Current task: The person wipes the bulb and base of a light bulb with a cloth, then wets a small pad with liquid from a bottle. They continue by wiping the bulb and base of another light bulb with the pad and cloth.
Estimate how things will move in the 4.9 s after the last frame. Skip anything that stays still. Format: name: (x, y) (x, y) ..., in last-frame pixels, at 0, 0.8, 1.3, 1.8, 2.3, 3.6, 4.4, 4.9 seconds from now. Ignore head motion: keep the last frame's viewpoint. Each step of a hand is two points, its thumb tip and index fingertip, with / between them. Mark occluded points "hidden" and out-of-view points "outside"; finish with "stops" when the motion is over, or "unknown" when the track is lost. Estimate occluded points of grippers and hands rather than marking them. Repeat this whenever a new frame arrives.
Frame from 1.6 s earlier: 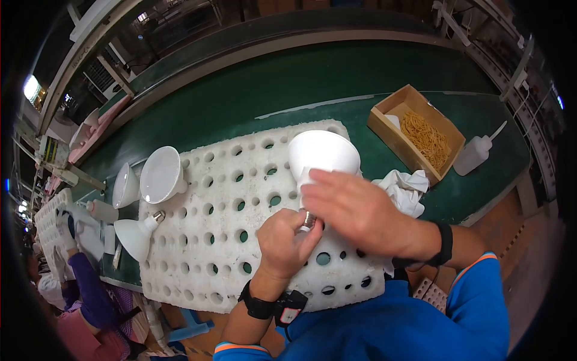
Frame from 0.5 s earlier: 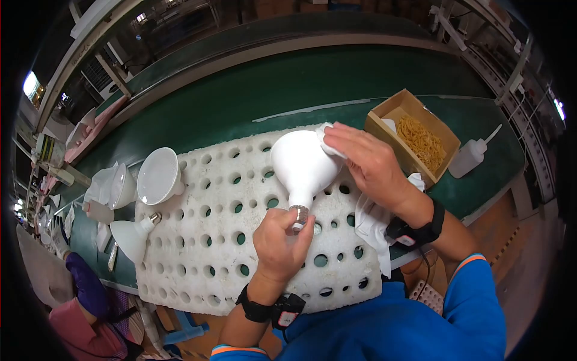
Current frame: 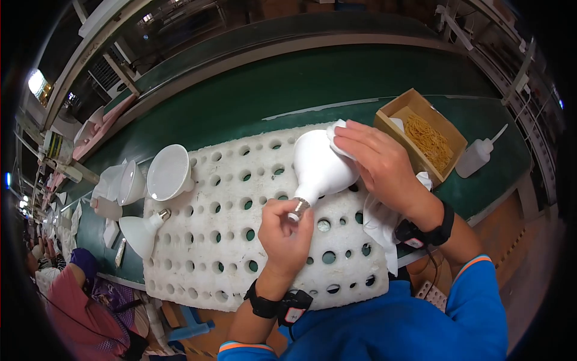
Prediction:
white reflector light bulb: (320, 168) (320, 163) (328, 177) (315, 164) (313, 171) (317, 168) (319, 168) (312, 158)
small white cleaning pad: (337, 136) (317, 168) (356, 158) (319, 177) (319, 141) (358, 158) (326, 131) (298, 178)
left hand: (309, 209)/(290, 200) (320, 217)/(305, 210) (304, 210)/(290, 200) (319, 214)/(304, 206) (323, 217)/(311, 207) (322, 218)/(305, 211) (324, 218)/(311, 209) (285, 203)/(276, 199)
right hand: (358, 157)/(342, 141) (339, 201)/(325, 184) (372, 183)/(357, 166) (341, 206)/(325, 195) (342, 163)/(326, 152) (371, 180)/(358, 157) (347, 157)/(334, 144) (332, 206)/(313, 199)

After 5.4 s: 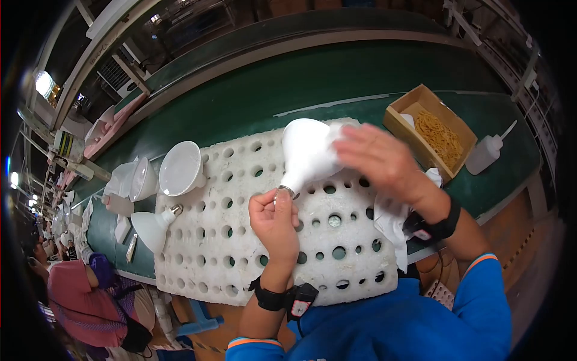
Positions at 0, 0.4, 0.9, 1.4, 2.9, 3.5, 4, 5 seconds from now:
white reflector light bulb: (306, 156) (309, 155) (315, 156) (313, 166) (340, 177) (337, 153) (350, 182) (349, 173)
small white cleaning pad: (335, 138) (431, 135) (425, 136) stops
crumpled white cloth: (392, 221) (392, 221) (402, 187) (305, 174) (381, 167) (316, 199) (364, 144) (353, 122)
left hand: (280, 190)/(278, 193) (275, 190)/(274, 191) (288, 192)/(280, 191) (314, 209)/(298, 197) (285, 192)/(293, 196) (326, 210)/(309, 205) (319, 204)/(306, 200) (335, 220)/(323, 213)
right hand: (361, 162)/(346, 154) (430, 142)/(427, 107) (413, 194)/(401, 171) (315, 163)/(301, 148) (375, 156)/(367, 152) (331, 201)/(315, 186) (365, 127)/(353, 130) (347, 115)/(353, 110)

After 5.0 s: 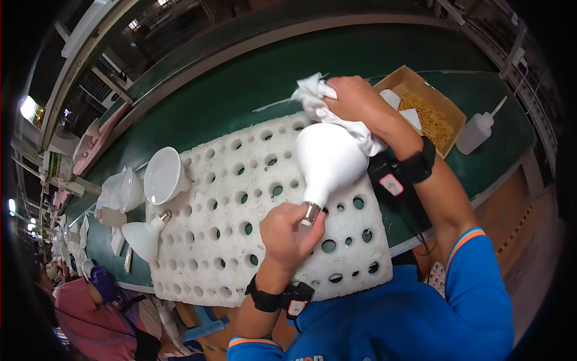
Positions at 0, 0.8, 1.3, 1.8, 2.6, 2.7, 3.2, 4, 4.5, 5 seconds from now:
white reflector light bulb: (328, 164) (324, 168) (309, 165) (265, 188) (263, 177) (269, 176) (288, 159) (302, 160) (295, 156) (299, 161)
crumpled white cloth: (329, 110) (281, 134) (338, 142) (299, 169) (327, 192) stops
left hand: (319, 214)/(304, 209) (303, 203)/(290, 203) (260, 187)/(260, 190) (241, 189)/(256, 192) (250, 177)/(273, 170) (252, 175)/(274, 166) (237, 185)/(256, 184) (248, 188)/(256, 187) (250, 187)/(250, 180) (245, 187)/(256, 188)
right hand: (324, 103)/(330, 98) (304, 126)/(303, 123) (335, 130)/(324, 123) (332, 195)/(311, 181) (339, 158)/(311, 134) (335, 167)/(308, 145) (329, 159)/(310, 128) (346, 169)/(311, 118) (344, 171)/(308, 118) (347, 170)/(309, 125)

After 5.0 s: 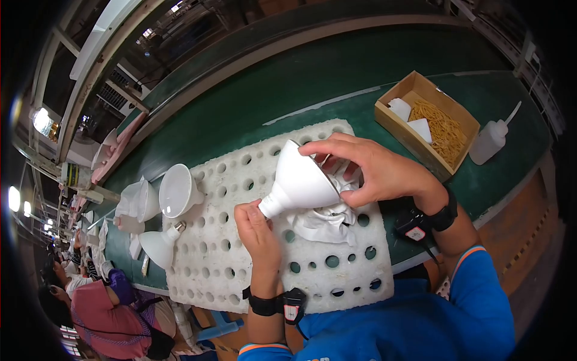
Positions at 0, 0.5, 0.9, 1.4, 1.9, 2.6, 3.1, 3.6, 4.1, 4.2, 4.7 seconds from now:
white reflector light bulb: (298, 183) (293, 179) (296, 180) (298, 180) (293, 178) (288, 173) (284, 173) stops
small white cleaning pad: (420, 129) (421, 129) (421, 129) (426, 98) (365, 144) (331, 159) (322, 151) (314, 151) (328, 141) (306, 143) (334, 146)
left hand: (249, 207)/(261, 206) (251, 210)/(251, 207) (251, 211)/(252, 211) (256, 210)/(254, 210) (253, 210)/(252, 212) (256, 208)/(256, 210) (252, 205)/(251, 210) stops
right hand: (345, 194)/(305, 150) (378, 130)/(365, 112) (434, 135)/(426, 119) (428, 116)/(429, 94) (371, 172)/(361, 149) (336, 183)/(318, 169) (331, 175)/(312, 160) (326, 174)/(310, 157) (334, 164)/(320, 141) (320, 166)/(302, 147) (344, 167)/(329, 149)

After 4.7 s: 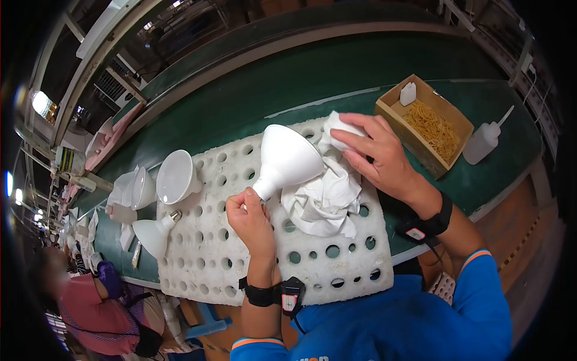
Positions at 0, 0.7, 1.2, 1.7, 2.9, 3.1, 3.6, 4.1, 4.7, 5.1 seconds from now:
white reflector light bulb: (286, 162) (283, 164) (280, 165) (271, 158) (271, 163) (277, 166) (254, 190) (270, 163) (275, 184) (285, 158)
small white cleaning pad: (343, 133) (393, 110) (351, 132) (320, 151) (433, 116) stops
crumpled white cloth: (325, 198) (325, 198) (325, 198) (325, 198) (317, 193) (345, 157) (273, 165) (329, 174) (310, 160) (334, 149)
left hand: (247, 189)/(251, 197) (237, 187)/(248, 203) (237, 188)/(247, 206) (241, 187)/(247, 196) (232, 190)/(242, 202) (238, 192)/(244, 202) (228, 191)/(238, 205) (232, 190)/(245, 202) (249, 186)/(258, 198) (240, 195)/(244, 193)
right hand: (350, 154)/(338, 135) (396, 130)/(389, 109) (355, 159)/(341, 147) (325, 175)/(308, 161) (334, 215)/(320, 194) (354, 155)/(351, 140) (311, 192)/(294, 189) (350, 181)/(343, 175) (327, 156)/(305, 139) (330, 152)/(319, 141)

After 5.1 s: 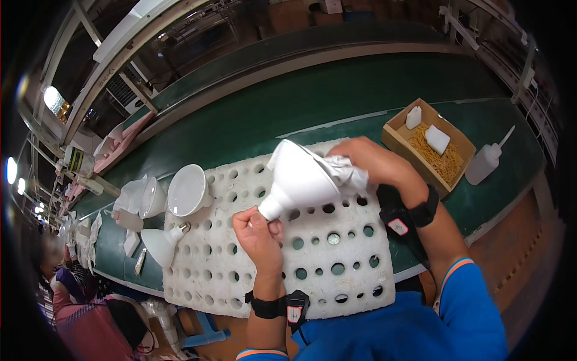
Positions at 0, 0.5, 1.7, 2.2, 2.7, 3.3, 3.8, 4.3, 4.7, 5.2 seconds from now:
white reflector light bulb: (298, 180) (310, 158) (305, 181) (302, 160) (249, 173) (237, 191) (285, 108) (104, 221) stops
crumpled white cloth: (343, 171) (343, 207) (343, 207) (343, 207) (343, 207) (343, 207) (343, 207) (343, 207) (343, 207) hidden
white reflector light bulb: (189, 190) (189, 190) (189, 190) (189, 190) (189, 190) (189, 190) (189, 190) (182, 192) (177, 197) (159, 178)
left hand: (254, 212)/(257, 210) (259, 211)/(251, 202) (253, 207)/(259, 204) (265, 207)/(260, 197) (259, 206)/(266, 191) (277, 208)/(280, 200) (299, 207)/(302, 201) (298, 209)/(297, 195) (300, 200)/(299, 194) (289, 199)/(289, 192)
right hand: (340, 175)/(330, 163) (335, 174)/(321, 163) (332, 194)/(320, 174) (337, 189)/(332, 179) (315, 194)/(295, 176) (286, 174)/(274, 159) (299, 87)/(298, 75) (190, 210)/(169, 177) (178, 217)/(166, 176) (144, 191)/(150, 155)

